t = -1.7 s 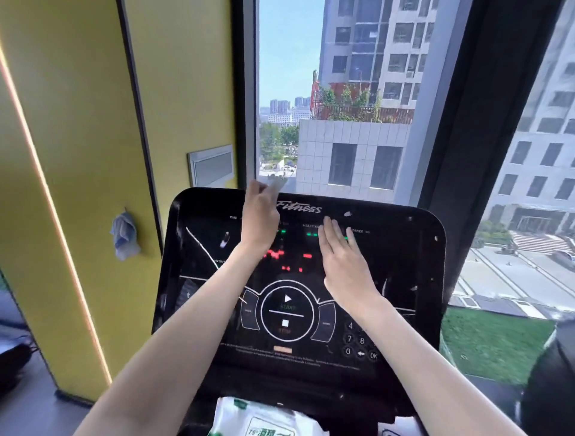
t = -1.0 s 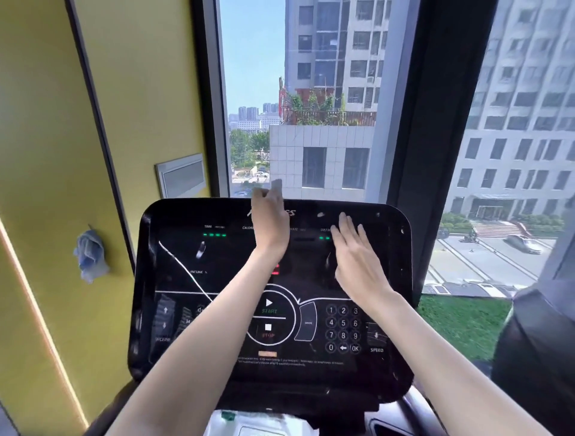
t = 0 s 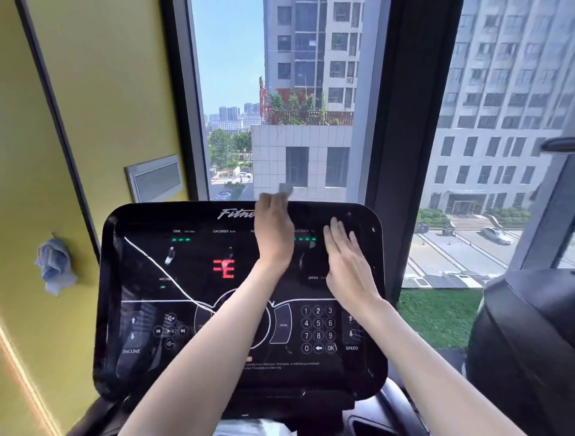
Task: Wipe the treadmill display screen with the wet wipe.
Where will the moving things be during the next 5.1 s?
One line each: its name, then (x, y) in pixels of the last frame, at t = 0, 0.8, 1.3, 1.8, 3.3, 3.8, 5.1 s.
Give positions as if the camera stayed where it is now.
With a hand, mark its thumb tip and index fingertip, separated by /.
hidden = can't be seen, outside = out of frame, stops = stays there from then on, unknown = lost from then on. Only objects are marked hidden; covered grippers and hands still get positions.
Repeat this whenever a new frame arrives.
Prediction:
white wet wipe: (284, 190) (340, 204) (318, 186) (380, 209) (382, 213) (390, 262) (397, 309)
left hand: (282, 202)/(284, 198) (328, 217)/(338, 205) (318, 196)/(319, 189) (368, 218)/(374, 216) (368, 221)/(373, 220) (366, 260)/(380, 264) (368, 305)/(385, 307)
right hand: (343, 267)/(331, 222) (346, 266)/(336, 221) (366, 272)/(354, 231) (370, 270)/(351, 233) (389, 331)/(375, 298) (382, 336)/(372, 302) (392, 390)/(378, 336)

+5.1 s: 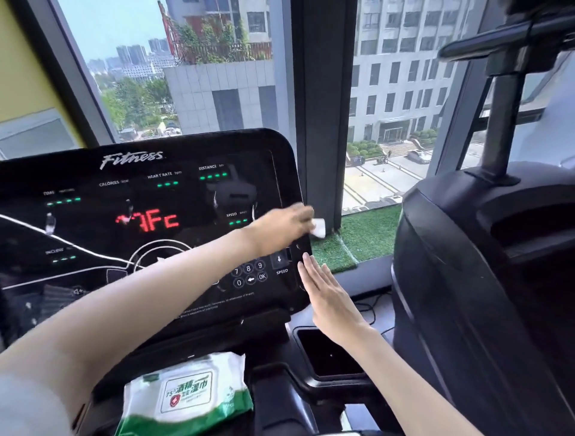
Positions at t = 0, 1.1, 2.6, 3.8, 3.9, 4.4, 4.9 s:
white wet wipe: (317, 227) (320, 260) (322, 292) (162, 172) (150, 168) outside (10, 204)
left hand: (291, 229)/(306, 228) (290, 261)/(308, 258) (313, 289)/(313, 292) (161, 174)/(160, 171) (146, 173)/(147, 170) outside (14, 228)/(18, 203)
right hand: (320, 296)/(302, 255) (322, 299)/(310, 264) (339, 292)/(338, 278) (261, 241)/(256, 231) (242, 244)/(236, 225) (136, 247)/(113, 212) (141, 254)/(103, 219)

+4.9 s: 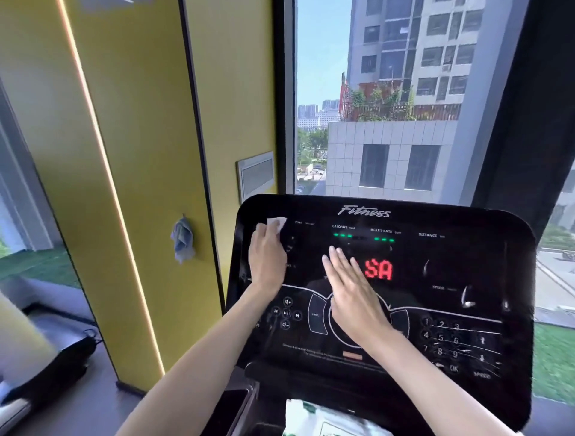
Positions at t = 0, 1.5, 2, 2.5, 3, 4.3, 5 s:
white wet wipe: (276, 224) (264, 216) (311, 224) (304, 224) (321, 220) (307, 219) (360, 228)
left hand: (272, 241)/(279, 225) (265, 237)/(266, 216) (291, 248)/(308, 224) (295, 247)/(305, 223) (306, 238)/(322, 219) (297, 248)/(307, 218) (337, 260)/(351, 232)
right hand: (344, 293)/(329, 254) (336, 298)/(324, 260) (391, 298)/(379, 253) (387, 302)/(377, 259) (389, 303)/(378, 260) stops

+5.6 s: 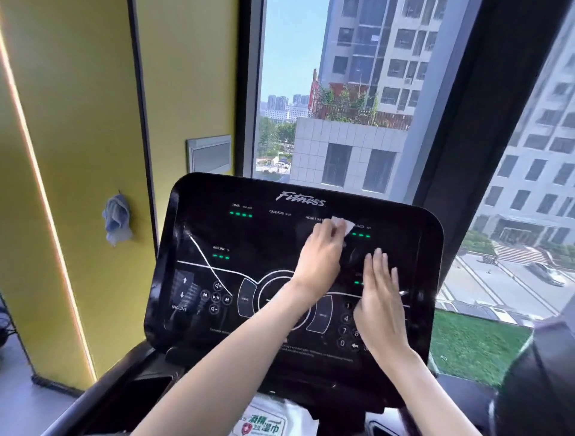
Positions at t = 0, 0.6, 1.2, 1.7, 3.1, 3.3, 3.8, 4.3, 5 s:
white wet wipe: (343, 226) (294, 212) (340, 221) (367, 232) (414, 252) (410, 295) (419, 254) (389, 280) (351, 259)
left hand: (316, 257)/(333, 225) (285, 233)/(295, 208) (327, 249)/(340, 219) (333, 242)/(365, 231) (384, 255)/(406, 252) (394, 290)/(405, 294) (397, 250)/(412, 250) (369, 279)/(377, 276) (325, 264)/(346, 251)
right hand: (375, 305)/(373, 257) (387, 300)/(379, 249) (404, 312)/(394, 264) (403, 312)/(393, 267) (414, 349)/(402, 324) (415, 346)/(403, 325) (406, 346)/(398, 314) (407, 343)/(402, 317) (382, 335)/(372, 301)

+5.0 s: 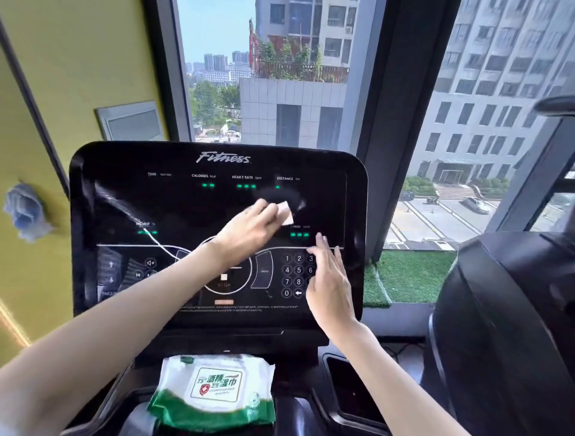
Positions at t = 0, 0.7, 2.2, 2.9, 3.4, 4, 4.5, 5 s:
white wet wipe: (284, 213) (283, 234) (214, 228) (130, 219) (152, 194) (234, 237) (166, 276) (133, 308)
left hand: (258, 222)/(279, 206) (260, 241)/(280, 226) (193, 246)/(215, 223) (124, 245)/(132, 217) (149, 218)/(152, 186) (227, 245)/(236, 215) (164, 263)/(175, 257) (121, 304)/(127, 295)
right hand: (320, 278)/(308, 250) (313, 282)/(300, 257) (253, 279)/(237, 256) (218, 287)/(195, 255) (243, 280)/(225, 249) (262, 254)/(263, 235) (180, 264)/(184, 256) (131, 288)/(130, 275)

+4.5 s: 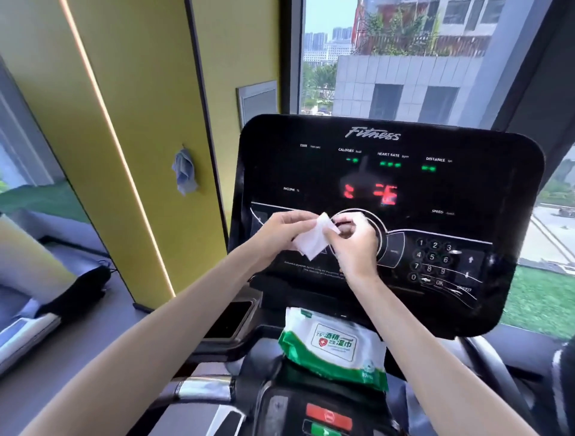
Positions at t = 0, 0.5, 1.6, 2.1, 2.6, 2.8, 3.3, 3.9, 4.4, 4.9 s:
white wet wipe: (314, 236) (286, 257) (284, 237) (280, 232) (277, 235) (278, 236) (262, 245) (265, 231) (270, 249) (270, 250)
left hand: (316, 224)/(323, 221) (278, 252)/(281, 245) (280, 235)/(286, 228) (280, 234)/(285, 227) (245, 229)/(254, 226) (252, 220)/(254, 215) (255, 233)/(263, 228) (254, 235)/(267, 223) (252, 237)/(265, 240) (261, 237)/(268, 231)
right hand: (326, 228)/(332, 222) (286, 240)/(288, 230) (276, 233)/(281, 226) (279, 234)/(279, 233) (303, 212)/(301, 214) (298, 204)/(296, 206) (294, 207)/(282, 221) (280, 232)/(279, 228) (283, 217)/(274, 226) (276, 236)/(272, 236)

